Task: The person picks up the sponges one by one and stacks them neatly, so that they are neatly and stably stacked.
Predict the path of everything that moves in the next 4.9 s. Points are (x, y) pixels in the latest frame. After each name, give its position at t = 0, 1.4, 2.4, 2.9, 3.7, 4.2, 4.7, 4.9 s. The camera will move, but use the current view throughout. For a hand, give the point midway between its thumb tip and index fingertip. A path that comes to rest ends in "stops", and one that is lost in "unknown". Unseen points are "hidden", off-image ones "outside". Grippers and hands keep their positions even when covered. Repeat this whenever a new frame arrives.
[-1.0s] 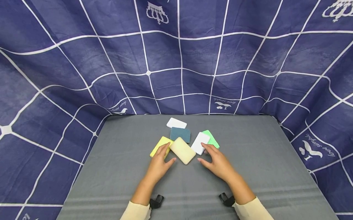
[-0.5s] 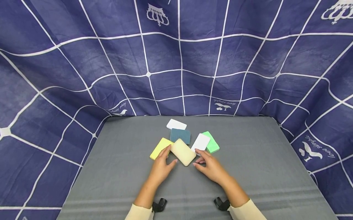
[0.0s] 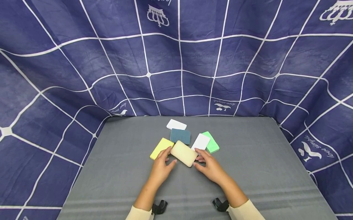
cream sponge: (184, 153) (186, 162) stops
left hand: (171, 155) (173, 164) stops
right hand: (193, 159) (193, 163) (194, 163) (201, 152) (206, 141) (206, 142) (207, 146) (208, 147)

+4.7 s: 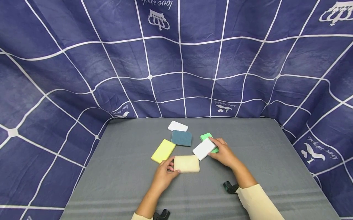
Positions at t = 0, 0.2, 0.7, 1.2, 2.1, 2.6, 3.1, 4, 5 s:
cream sponge: (186, 164) (187, 164) (187, 164) (187, 163) (186, 165) (185, 169) stops
white sponge: (204, 149) (205, 150) (207, 151) (208, 149) (199, 155) (192, 160) (188, 161) stops
right hand: (208, 147) (210, 148) (213, 150) (214, 151) (205, 158) (198, 162) (194, 164) stops

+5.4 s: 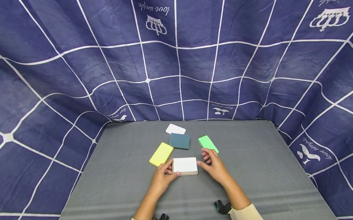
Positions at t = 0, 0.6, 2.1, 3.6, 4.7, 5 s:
white sponge: (185, 164) (185, 164) (185, 165) (185, 165) (186, 172) (186, 172)
green sponge: (208, 145) (208, 146) (208, 146) (197, 150) (185, 162) (185, 162)
right hand: (198, 158) (210, 152) (212, 154) (207, 155) (195, 164) (195, 164)

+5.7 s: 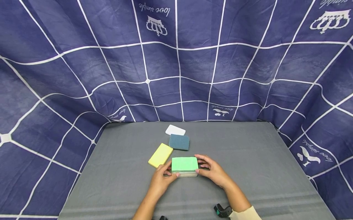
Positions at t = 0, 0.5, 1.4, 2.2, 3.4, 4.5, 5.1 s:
yellow sponge: (161, 155) (161, 155) (161, 155) (161, 156) (160, 157) (161, 155) (174, 158)
left hand: (173, 169) (173, 170) (160, 163) (151, 164) (151, 167) (148, 164) (159, 164)

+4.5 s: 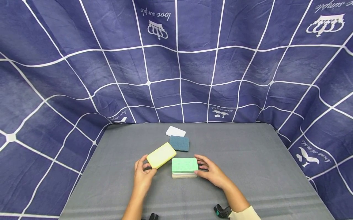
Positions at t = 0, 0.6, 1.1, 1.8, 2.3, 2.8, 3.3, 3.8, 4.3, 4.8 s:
green sponge: (185, 165) (187, 167) (185, 172) stops
yellow sponge: (162, 156) (174, 159) (183, 162) stops
left hand: (148, 164) (160, 164) (168, 164) (170, 164) (170, 164) (174, 162) (174, 163) (171, 155) (166, 146) (167, 143)

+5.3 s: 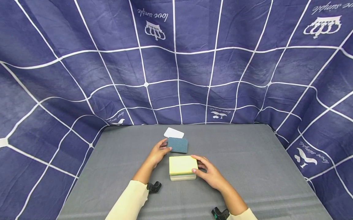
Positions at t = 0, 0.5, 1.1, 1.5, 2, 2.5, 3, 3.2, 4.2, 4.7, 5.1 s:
yellow sponge: (183, 165) (183, 165) (183, 165) (183, 164) (184, 165) (183, 165) (184, 169) (184, 172) stops
dark teal sponge: (178, 145) (178, 145) (176, 146) (174, 144) (175, 142) (178, 146) (182, 154) (184, 159) stops
left hand: (167, 144) (167, 145) (167, 146) (164, 145) (164, 145) (166, 149) (170, 158) (171, 161) stops

